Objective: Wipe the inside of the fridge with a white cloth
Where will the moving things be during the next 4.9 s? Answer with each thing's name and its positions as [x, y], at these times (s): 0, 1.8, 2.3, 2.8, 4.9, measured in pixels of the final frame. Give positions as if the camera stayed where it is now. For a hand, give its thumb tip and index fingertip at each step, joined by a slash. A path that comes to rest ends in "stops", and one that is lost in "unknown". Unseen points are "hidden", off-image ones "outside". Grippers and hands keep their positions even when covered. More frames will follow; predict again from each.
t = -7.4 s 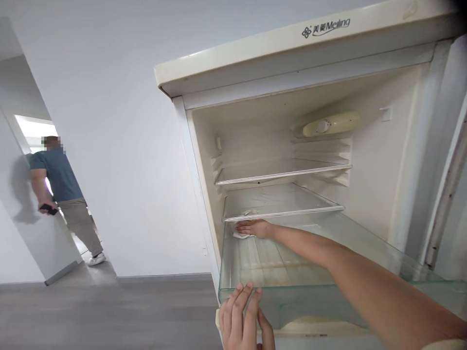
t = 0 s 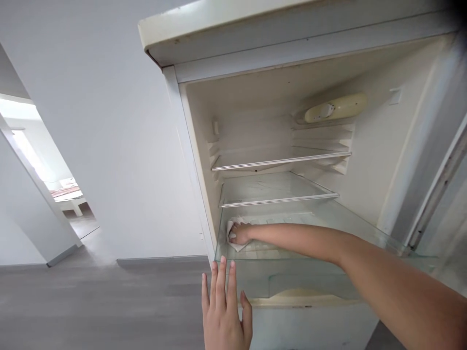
white cloth: hidden [235, 246] [291, 239] hidden [374, 273]

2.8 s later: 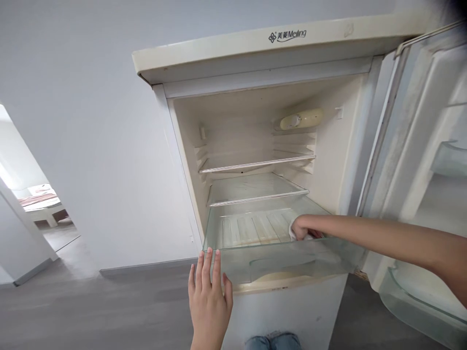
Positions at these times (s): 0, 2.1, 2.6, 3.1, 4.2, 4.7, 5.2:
white cloth: hidden [332, 253] hidden hidden [328, 238] [310, 221] [295, 207]
clear plastic fridge drawer: [276, 238] [276, 238] [276, 238] [276, 238] [274, 235] [265, 219] [258, 206]
left hand: [220, 274]/[219, 252] [221, 273]/[219, 251] [220, 274]/[219, 251] [218, 276]/[218, 252] [234, 264]/[218, 248] [234, 240]/[221, 225] [231, 225]/[220, 212]

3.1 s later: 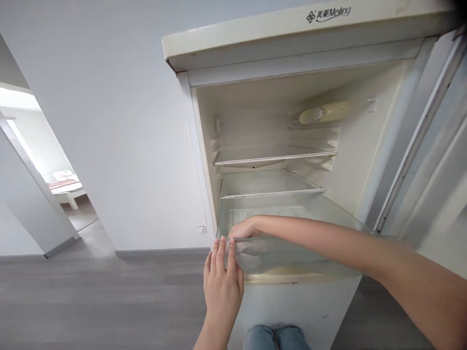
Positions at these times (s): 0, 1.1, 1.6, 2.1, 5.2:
white cloth: hidden [347, 236] [325, 219] [309, 204] [262, 216]
clear plastic fridge drawer: [288, 233] [288, 230] [278, 214] [270, 201] [270, 198]
left hand: [231, 263]/[233, 241] [246, 255]/[232, 238] [246, 232]/[234, 217] [242, 217]/[232, 204] unknown

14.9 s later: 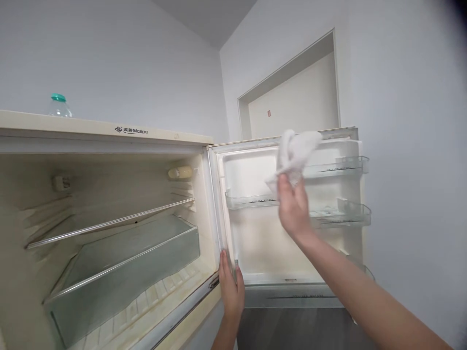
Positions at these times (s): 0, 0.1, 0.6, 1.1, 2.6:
white cloth: [295, 157] [261, 148] [230, 158] [235, 183] [257, 164]
left hand: [235, 267]/[224, 252] [239, 273]/[225, 260] [241, 278]/[229, 280] stops
right hand: [284, 175]/[287, 157] [252, 163]/[258, 143] [215, 164]/[217, 149] [227, 177]/[228, 184] [263, 170]/[247, 168]

